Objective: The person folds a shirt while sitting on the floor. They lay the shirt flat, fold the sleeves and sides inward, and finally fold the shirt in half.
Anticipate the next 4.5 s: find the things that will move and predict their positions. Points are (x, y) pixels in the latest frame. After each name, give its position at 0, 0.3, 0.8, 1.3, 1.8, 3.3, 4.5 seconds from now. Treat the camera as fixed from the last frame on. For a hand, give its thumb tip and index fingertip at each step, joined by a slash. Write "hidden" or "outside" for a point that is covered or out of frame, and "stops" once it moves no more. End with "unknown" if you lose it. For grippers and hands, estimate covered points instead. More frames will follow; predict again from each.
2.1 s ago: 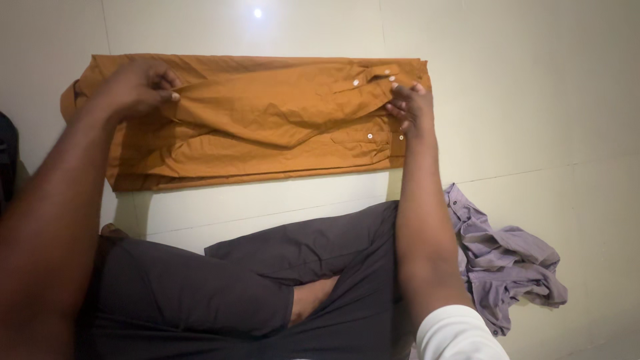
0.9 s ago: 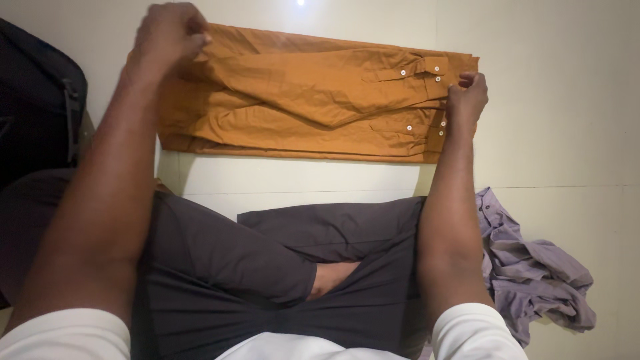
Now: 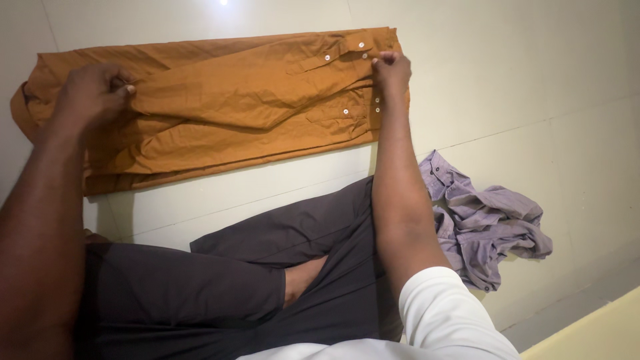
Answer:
orange button-up shirt: (220, 105) (218, 105) (220, 105) (242, 98) (252, 101) (227, 102) (230, 99)
left hand: (133, 91)/(127, 85) (131, 81)/(123, 75) (134, 82)/(126, 75) (251, 90)/(232, 49) (162, 85)/(127, 53) (157, 63)/(111, 35) (229, 75)/(199, 41)
right hand: (376, 61)/(381, 57) (399, 53)/(399, 45) (384, 39)/(383, 34) (299, 71)/(309, 41) (298, 80)/(309, 48) (288, 72)/(299, 41) (348, 93)/(353, 61)

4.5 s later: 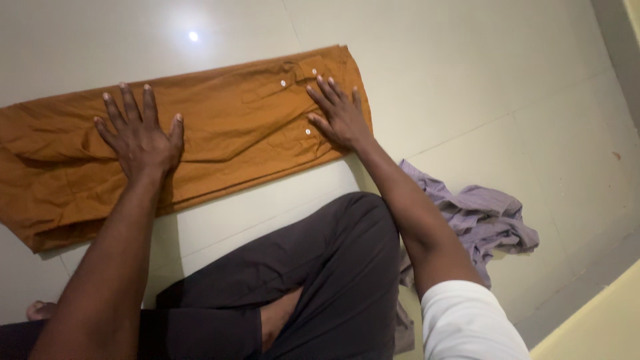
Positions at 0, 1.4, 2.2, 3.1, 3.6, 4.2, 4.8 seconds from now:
orange button-up shirt: (185, 142) (205, 146) (207, 160) (197, 158) (189, 153) (188, 153) (182, 148)
left hand: (180, 119)/(145, 88) (143, 163)/(106, 133) (164, 163)/(132, 134) (216, 153)/(188, 119) (212, 147)/(182, 115) (209, 145)/(178, 112) (280, 133)/(247, 95)
right hand: (309, 118)/(311, 87) (314, 136)/(314, 106) (392, 96)/(386, 110) (302, 95)/(308, 64) (283, 115)/(288, 81) (290, 127)/(291, 92) (302, 125)/(299, 93)

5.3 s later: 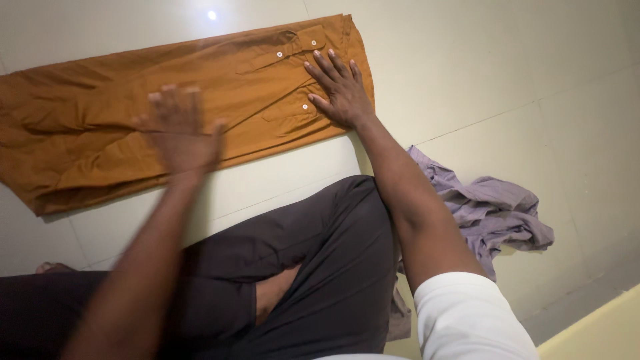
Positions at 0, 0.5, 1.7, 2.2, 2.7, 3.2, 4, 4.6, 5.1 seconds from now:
orange button-up shirt: (190, 110) (186, 114) (174, 106) (189, 105) (194, 105) (189, 113) (194, 135) stops
left hand: (222, 122)/(189, 87) (158, 133)/(122, 104) (213, 109)/(178, 69) (173, 120)/(138, 84) (95, 126)/(34, 98) (99, 132)/(36, 103) (180, 145)/(148, 114) (202, 135)/(164, 103) (260, 145)/(239, 107)
right hand: (310, 96)/(308, 64) (286, 125)/(282, 90) (278, 101)/(282, 59) (284, 104)/(286, 61) (286, 107)/(289, 64) (291, 112)/(296, 71) (395, 85)/(397, 94) (367, 94)/(378, 107) (360, 90)/(367, 93)

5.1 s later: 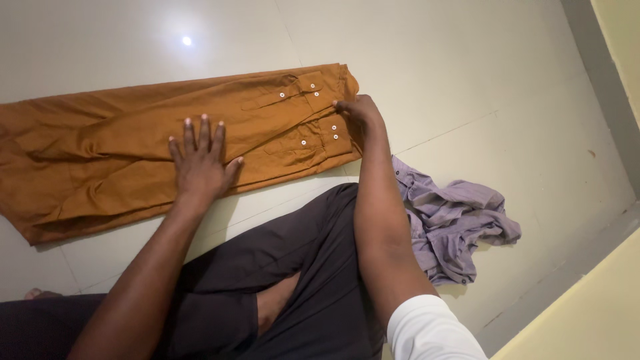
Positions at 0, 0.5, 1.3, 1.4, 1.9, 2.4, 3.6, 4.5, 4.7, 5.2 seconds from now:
orange button-up shirt: (180, 148) (167, 152) (132, 153) (127, 153) (134, 152) (127, 148) (131, 146) (137, 145) stops
left hand: (240, 157)/(220, 121) (236, 140)/(220, 113) (191, 126)/(214, 120) (174, 126)/(200, 117) (167, 126)/(192, 120) (169, 123)/(198, 118) (180, 119)/(198, 115) (215, 150)/(196, 128) (218, 172)/(190, 149) (206, 158)/(196, 146)
right hand: (333, 104)/(339, 105) (327, 99)/(329, 93) (281, 85)/(281, 88) (282, 84)/(282, 87) (231, 112)/(240, 82) (235, 97)/(240, 71) (231, 98)/(240, 67) (220, 115)/(227, 84) (242, 120)/(252, 114) (264, 147)/(270, 142)

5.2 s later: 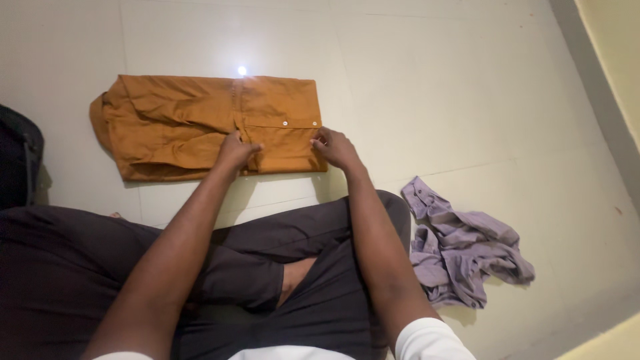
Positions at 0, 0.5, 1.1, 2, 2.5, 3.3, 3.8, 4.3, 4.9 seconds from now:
orange button-up shirt: (212, 126) (211, 124) (205, 125) (196, 127) (195, 121) (199, 120) (217, 130) (228, 135) (218, 131)
left hand: (263, 144)/(256, 134) (265, 135)/(253, 128) (263, 128)/(256, 121) (248, 124)/(237, 119) (271, 115)/(262, 89) (267, 113)/(244, 84) (279, 124)/(253, 98) (272, 121)/(246, 95) (280, 125)/(268, 92)
right hand: (312, 143)/(317, 141) (309, 120)/(312, 120) (294, 123)/(304, 103) (283, 118)/(291, 96) (273, 120)/(276, 94) (278, 108)/(285, 85) (308, 109)/(312, 101) (328, 119)/(336, 119) (299, 92)/(306, 75)

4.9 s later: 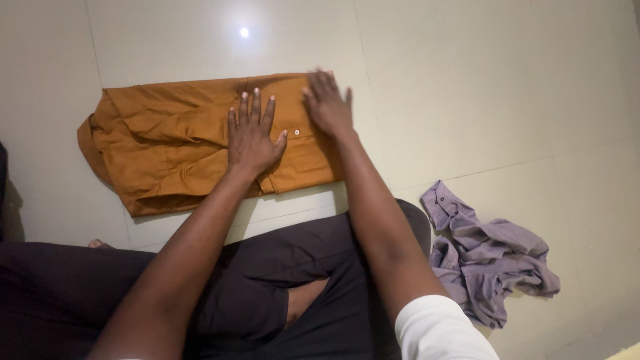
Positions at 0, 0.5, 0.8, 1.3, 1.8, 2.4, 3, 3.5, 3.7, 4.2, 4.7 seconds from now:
orange button-up shirt: (215, 142) (213, 145) (213, 143) (239, 148) (248, 147) (251, 146) (243, 138) (249, 140) (248, 143) (247, 126) (268, 146)
left hand: (284, 135)/(269, 98) (292, 119)/(272, 85) (276, 115)/(249, 79) (284, 152)/(255, 118) (289, 153)/(262, 120) (237, 123)/(270, 118) (206, 129)/(236, 114) (206, 130)/(208, 134) (208, 147)/(198, 144) (203, 119)/(226, 130) (187, 101)/(214, 106)
right hand: (304, 95)/(313, 74) (296, 117)/(298, 91) (298, 115)/(303, 90) (362, 113)/(359, 126) (355, 124)/(358, 127) (275, 109)/(280, 108) (264, 132)/(268, 108) (267, 134)/(270, 110) (287, 113)/(304, 100) (265, 117)/(267, 116) (268, 200)/(256, 174)

